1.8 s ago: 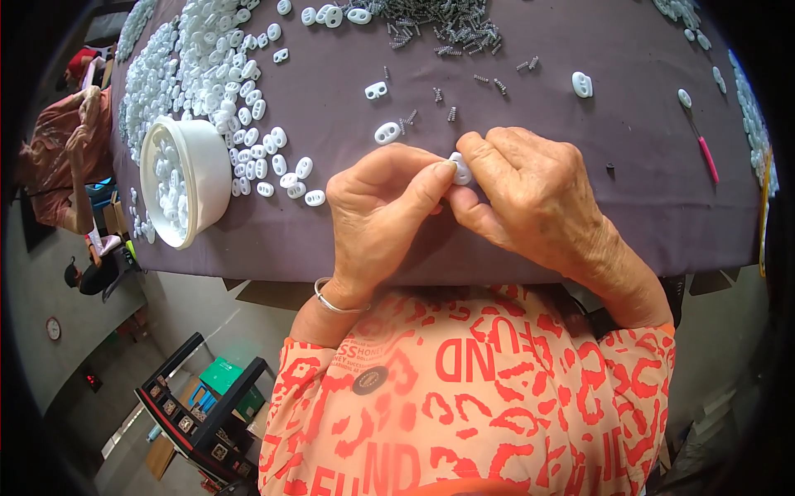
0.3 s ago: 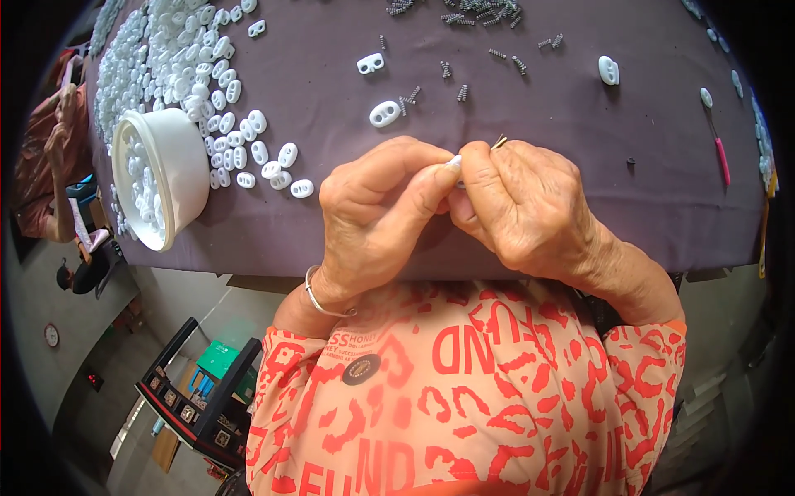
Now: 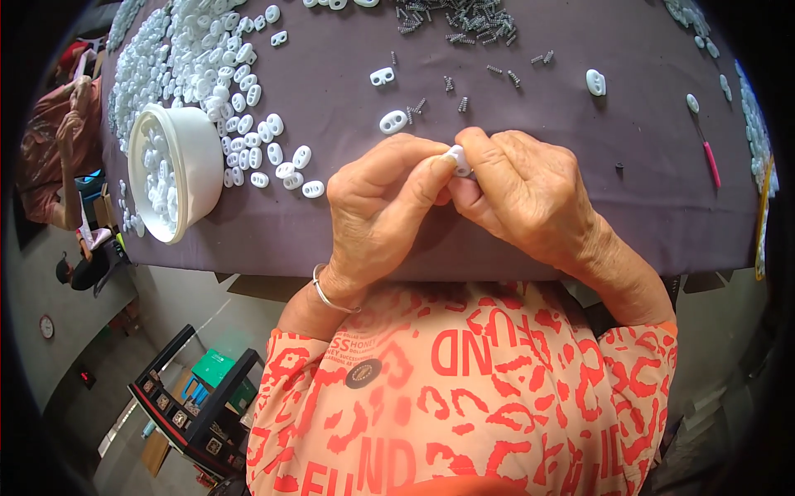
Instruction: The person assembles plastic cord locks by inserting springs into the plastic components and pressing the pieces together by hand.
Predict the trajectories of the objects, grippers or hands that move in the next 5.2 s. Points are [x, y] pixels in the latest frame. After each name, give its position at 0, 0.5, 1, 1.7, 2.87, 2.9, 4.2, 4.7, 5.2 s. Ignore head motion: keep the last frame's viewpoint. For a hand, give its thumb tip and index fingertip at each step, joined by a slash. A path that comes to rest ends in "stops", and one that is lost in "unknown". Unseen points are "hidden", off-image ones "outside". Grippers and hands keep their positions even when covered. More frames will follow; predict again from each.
thin metal pin tool: hidden hidden hidden [462, 178] [476, 165] [477, 165] hidden hidden hidden
right hand: [467, 172]/[467, 136] [469, 173]/[466, 147] [470, 175]/[467, 146] [472, 152]/[468, 157] [467, 178]/[471, 144] [468, 178]/[473, 143] [472, 180]/[467, 144] [474, 173]/[467, 139] [477, 163]/[478, 164]

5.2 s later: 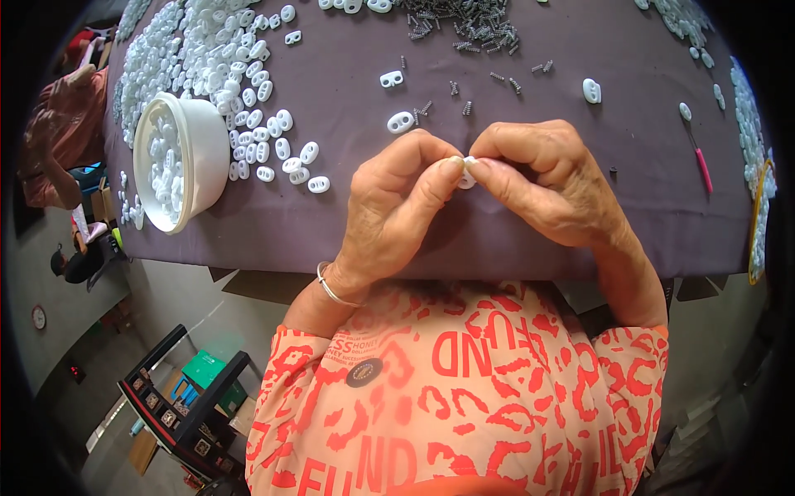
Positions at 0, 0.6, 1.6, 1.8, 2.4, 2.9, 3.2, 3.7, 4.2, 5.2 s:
white oval cord lock housing: [466, 176] hidden hidden hidden hidden hidden hidden hidden [408, 146] [448, 155]
white cord lock plunger: [471, 162] [476, 137] [476, 144] [472, 139] [490, 133] [490, 144] [488, 140] [489, 146] [498, 144] [486, 155]
small metal spring: hidden [463, 144] [464, 150] [467, 147] [476, 137] [473, 142] [472, 145] [477, 147] [482, 149] [469, 158]
thin metal pin tool: hidden [471, 176] [467, 176] [466, 173] [483, 166] [472, 173] [481, 162] [475, 166] stops
left hand: [455, 163]/[459, 169] [415, 149]/[403, 133] [450, 159]/[450, 150] [447, 154]/[445, 144] [464, 167]/[456, 142] [471, 157]/[462, 147] [469, 168]/[460, 147] [467, 163]/[463, 154] [354, 146]/[336, 126] [430, 151]/[439, 135]
right hand: [477, 165]/[479, 166] [483, 130]/[481, 152] [487, 145]/[482, 155] [481, 145]/[476, 151] [494, 132]/[488, 147] [496, 148]/[493, 161] [494, 148]/[491, 160] [496, 157]/[497, 163] [502, 151]/[498, 158] [499, 163]/[494, 165]

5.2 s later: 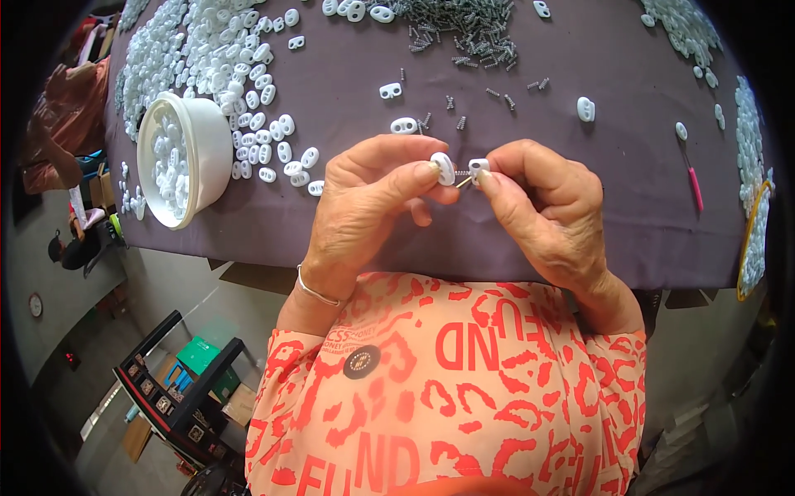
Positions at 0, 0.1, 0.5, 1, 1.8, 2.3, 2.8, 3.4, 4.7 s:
white oval cord lock housing: [442, 169] [446, 171] [446, 176] [446, 177] [451, 182] [449, 182] [452, 177] [459, 172] [461, 186]
white cord lock plunger: [478, 170] [478, 171] [473, 174] [471, 174] [466, 179] [463, 178] [465, 175] [467, 162] hidden
left hand: [425, 164]/[436, 147] [428, 168]/[437, 150] [430, 173]/[437, 158] [433, 170]/[438, 162] [438, 176]/[439, 170] [439, 179]/[440, 169] [442, 175]/[443, 165] [441, 163]/[445, 158] [450, 186]/[452, 180]
right hand: [490, 179]/[485, 180] [488, 177]/[486, 179] [486, 181]/[486, 185] [484, 180]/[485, 181] [476, 183]/[477, 188] [474, 181]/[476, 188] [470, 177]/[468, 189] [465, 189]/[475, 162] [471, 193]/[478, 183]

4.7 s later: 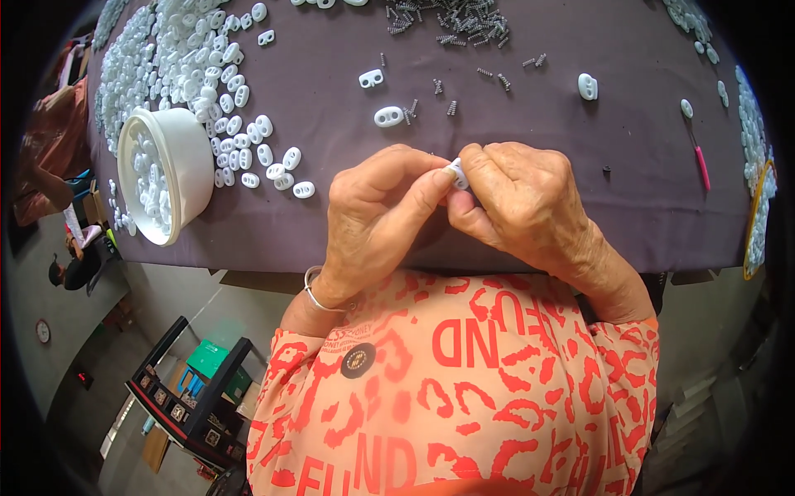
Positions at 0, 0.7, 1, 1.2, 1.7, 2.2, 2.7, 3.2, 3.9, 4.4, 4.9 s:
white oval cord lock housing: [456, 176] [452, 178] [451, 179] [452, 178] [450, 178] [444, 178] [444, 172] [376, 133] [318, 137] stops
white cord lock plunger: hidden hidden hidden hidden hidden [451, 165] [455, 156] [476, 127] [466, 149] stops
small metal spring: hidden hidden hidden hidden hidden hidden hidden [464, 134] [452, 159] stops
thin metal pin tool: hidden [488, 153] [486, 153] [487, 151] [486, 155] [451, 193] [455, 189] [467, 175] [459, 183] [467, 173] [456, 185]
left hand: [444, 176]/[445, 169] [441, 176]/[441, 174] [440, 179]/[440, 177] [440, 177]/[440, 175] [439, 179]/[441, 177] [433, 165]/[438, 170] [440, 165]/[440, 172] [380, 142]/[372, 142] [438, 176]/[427, 158] [445, 174]/[432, 154] [435, 166]/[425, 154]
right hand: [467, 183]/[475, 171] [461, 189]/[462, 160] [458, 188]/[459, 160] [458, 186]/[461, 167] [457, 188]/[458, 161] [464, 168]/[461, 168] [460, 156]/[461, 173] [484, 121]/[473, 141] [477, 145]/[461, 146] [473, 145]/[460, 153] [469, 151]/[456, 154]

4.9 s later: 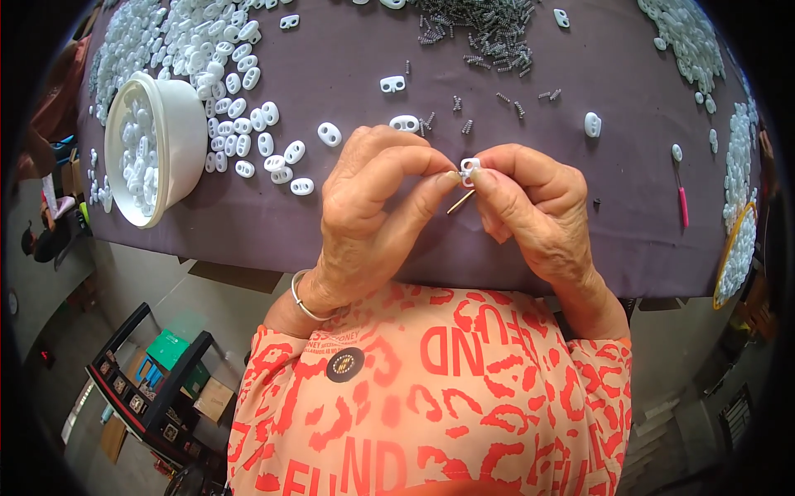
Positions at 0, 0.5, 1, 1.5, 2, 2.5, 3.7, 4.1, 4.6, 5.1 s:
white oval cord lock housing: [245, 169] [245, 169] [245, 169] [245, 169] [245, 169] [245, 169] [245, 169] [252, 162] [262, 154] [355, 193]
white cord lock plunger: [470, 170] [472, 174] [476, 174] [471, 174] [471, 172] [481, 172] [495, 163] [500, 161] [498, 168] [483, 178]
small metal spring: [460, 175] [459, 176] [458, 178] [457, 178] [456, 177] [465, 177] [481, 167] [486, 165] [482, 172] [465, 184]
thin metal pin tool: [461, 202] [459, 204] [462, 202] [462, 203] [458, 200] [469, 196] [488, 180] [474, 193] [470, 194] [460, 201]
left hand: [442, 180]/[436, 167] [448, 187]/[442, 176] [447, 191]/[441, 169] [444, 187]/[440, 169] [440, 188]/[435, 168] [444, 199]/[436, 160] [448, 187]/[435, 169] [255, 166]/[239, 172] [269, 161]/[254, 159] [343, 188]/[341, 165]
right hand: [479, 171]/[464, 172] [481, 176]/[469, 178] [486, 177]/[476, 174] [482, 179]/[479, 173] [481, 175]/[476, 176] [488, 177]/[481, 184] [496, 169]/[488, 174] [507, 164]/[494, 168] [500, 170]/[489, 174] [490, 184]/[481, 191]

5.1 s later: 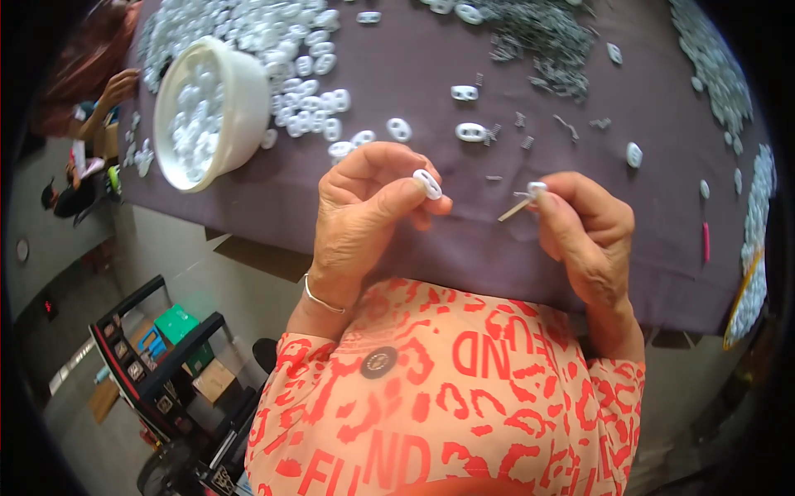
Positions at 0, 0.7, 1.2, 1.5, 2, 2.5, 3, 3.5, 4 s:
white oval cord lock housing: [427, 185] [492, 201] [496, 203] [499, 204] [498, 204] [499, 208] [502, 205] [511, 209] [513, 213]
white cord lock plunger: [537, 191] [514, 199] [513, 201] [507, 204] [501, 202] [502, 205] [503, 203] [512, 200] hidden
small metal spring: [520, 195] [503, 203] [503, 204] hidden hidden hidden hidden hidden hidden
left hand: [412, 180]/[412, 159] [478, 204]/[478, 180] unknown
right hand: [543, 198]/[533, 204] [526, 208]/[521, 207] [525, 208]/[525, 208] [520, 211]/[520, 211] [514, 208]/[512, 210] [512, 210]/[513, 215] [512, 206]/[507, 214] [500, 216]/[513, 193] [510, 220]/[521, 190]

